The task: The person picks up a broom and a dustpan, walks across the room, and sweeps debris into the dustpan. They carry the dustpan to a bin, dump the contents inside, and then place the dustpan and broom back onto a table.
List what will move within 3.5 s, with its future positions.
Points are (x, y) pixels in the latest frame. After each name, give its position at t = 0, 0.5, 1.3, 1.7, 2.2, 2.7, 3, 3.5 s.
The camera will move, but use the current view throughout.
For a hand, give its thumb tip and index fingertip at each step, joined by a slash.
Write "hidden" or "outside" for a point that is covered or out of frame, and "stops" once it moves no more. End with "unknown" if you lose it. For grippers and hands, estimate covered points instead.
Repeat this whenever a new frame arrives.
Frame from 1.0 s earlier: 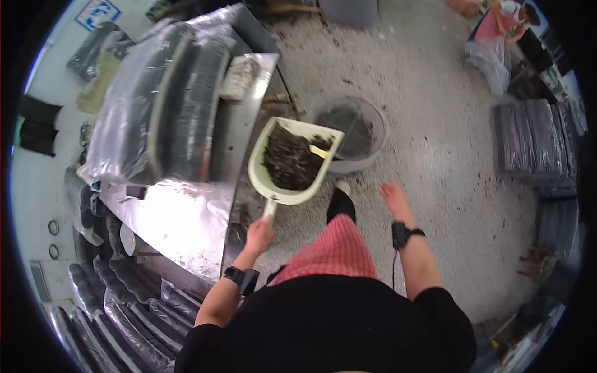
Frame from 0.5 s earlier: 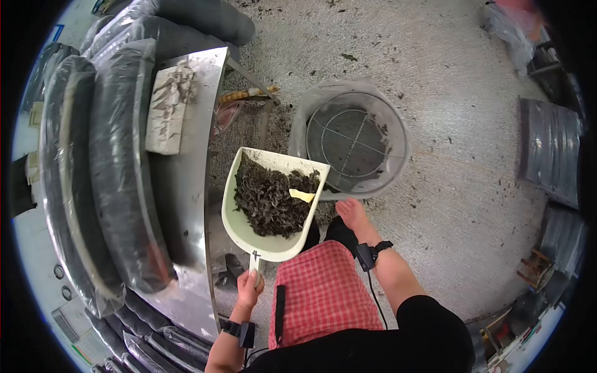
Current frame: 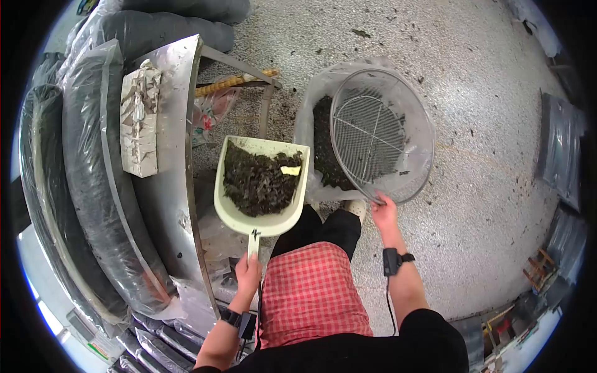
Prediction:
pale green plastic dustpan: (260, 188) (282, 162) (325, 210) outside outside outside outside outside
round wire mesh sieve: (381, 136) (405, 172) (371, 159) (371, 159) hidden hidden hidden hidden
pile of dark debris: (260, 182) (342, 148) hidden hidden hidden hidden hidden hidden
left hand: (255, 254)/(258, 263) (281, 227)/(273, 227) (279, 314)/(274, 317) outside outside outside outside outside
right hand: (382, 197)/(376, 192) (401, 251)/(392, 242) (399, 307)/(399, 296) outside outside outside outside outside

